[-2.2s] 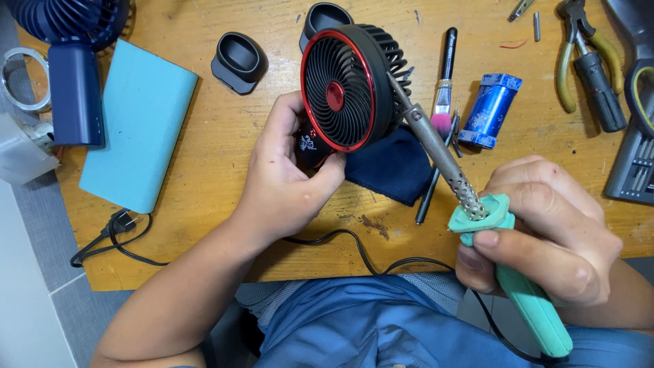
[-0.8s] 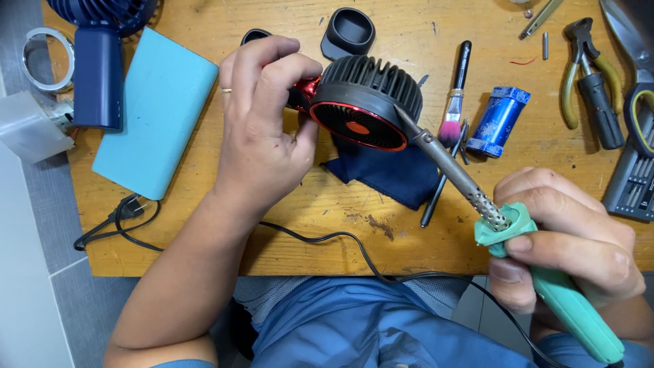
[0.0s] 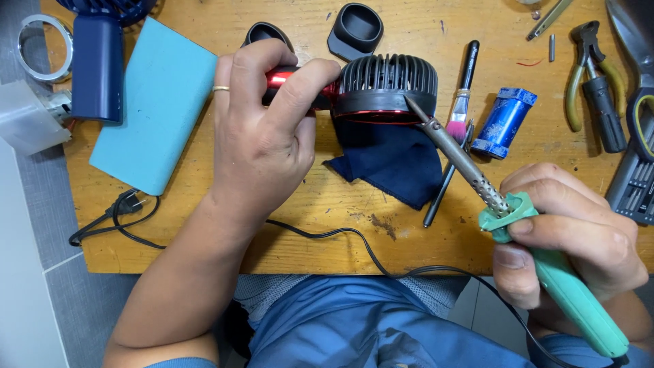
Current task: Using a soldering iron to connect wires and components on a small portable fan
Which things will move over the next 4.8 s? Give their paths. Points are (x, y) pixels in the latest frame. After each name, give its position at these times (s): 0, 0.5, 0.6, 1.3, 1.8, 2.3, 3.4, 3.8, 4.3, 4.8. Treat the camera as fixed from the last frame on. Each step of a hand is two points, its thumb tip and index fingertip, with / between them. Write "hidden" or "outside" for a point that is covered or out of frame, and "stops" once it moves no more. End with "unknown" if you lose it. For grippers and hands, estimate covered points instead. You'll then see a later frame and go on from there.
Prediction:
black and red portable fan: (353, 90) (359, 91) (362, 90) (370, 86) (374, 81) (382, 83) (364, 72) (358, 67) (366, 73) (373, 80)
soldering iron with mint green handle: (512, 222) (508, 216) (505, 216) (471, 212) (455, 209) (476, 211) (479, 211) (500, 203) (525, 184) (535, 180)
left hand: (280, 104)/(331, 69) (316, 119)/(320, 67) (316, 117)/(324, 67) (327, 108)/(343, 77) (355, 119)/(334, 71) (361, 124)/(338, 71) (347, 112)/(325, 64) (340, 106)/(319, 62) (341, 111)/(325, 65) (345, 116)/(329, 70)
right hand: (507, 243)/(520, 225) (501, 236)/(516, 217) (499, 233)/(514, 218) (462, 229)/(473, 215) (441, 222)/(450, 213) (462, 230)/(475, 216) (465, 227)/(476, 215) (491, 218)/(498, 204) (515, 197)/(528, 182) (525, 194)/(539, 178)

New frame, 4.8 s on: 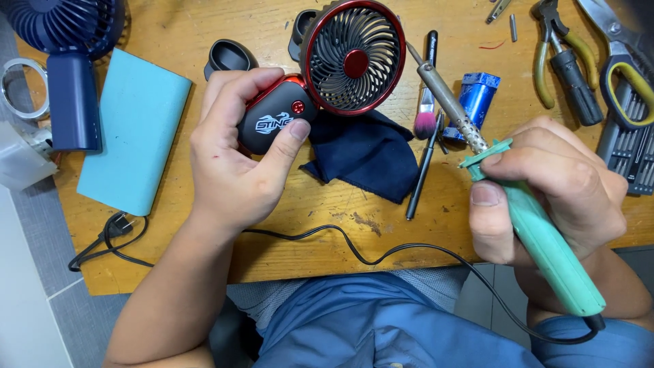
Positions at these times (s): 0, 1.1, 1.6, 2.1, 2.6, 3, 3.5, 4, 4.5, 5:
black and red portable fan: (322, 82) (333, 85) (335, 85) (335, 85) (336, 84) (335, 83) (338, 87) (339, 90) (339, 89) (326, 85)
soldering iron with mint green handle: (488, 162) (478, 187) (492, 173) (494, 171) (493, 169) (494, 172) (479, 182) (459, 193) (428, 204) (462, 194)
left hand: (301, 120)/(278, 77) (309, 124)/(293, 81) (309, 123)/(292, 81) (309, 122)/(294, 81) (309, 122)/(293, 80) (308, 122)/(293, 81) (311, 123)/(297, 85) (317, 127)/(301, 88) (320, 129)/(297, 87) (311, 122)/(282, 77)
right hand: (479, 177)/(493, 159) (473, 203)/(484, 187) (484, 193)/(499, 172) (486, 191)/(502, 170) (487, 189)/(501, 168) (485, 194)/(501, 170) (473, 202)/(487, 182) (452, 212)/(459, 194) (423, 220)/(425, 209) (452, 212)/(460, 196)

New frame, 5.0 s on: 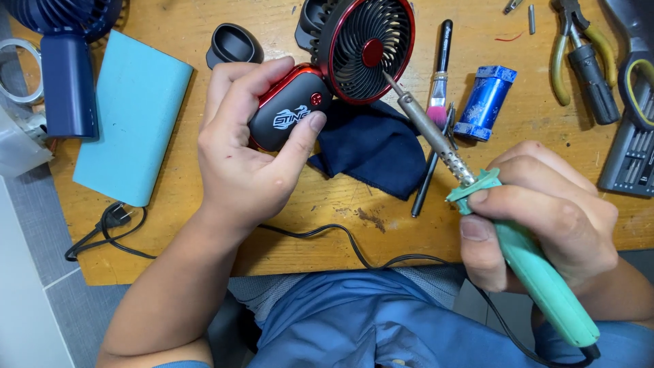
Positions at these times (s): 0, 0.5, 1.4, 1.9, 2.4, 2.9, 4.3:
black and red portable fan: (335, 74) (337, 75) (335, 78) (331, 81) (331, 83) (340, 85) (322, 63)
soldering iron with mint green handle: (476, 193) (458, 187) (471, 178) (474, 182) (475, 182) (476, 182) (588, 162)
left hand: (318, 113)/(289, 64) (320, 118)/(291, 68) (314, 117)/(292, 71) (309, 118)/(286, 72) (307, 119)/(287, 73) (315, 123)/(296, 77) (286, 95)/(285, 62)
right hand: (465, 212)/(475, 195) (450, 203)/(457, 188) (460, 195)/(468, 177) (467, 200)/(474, 182) (470, 200)/(479, 181) (474, 199)/(481, 180) (549, 179)/(573, 159)

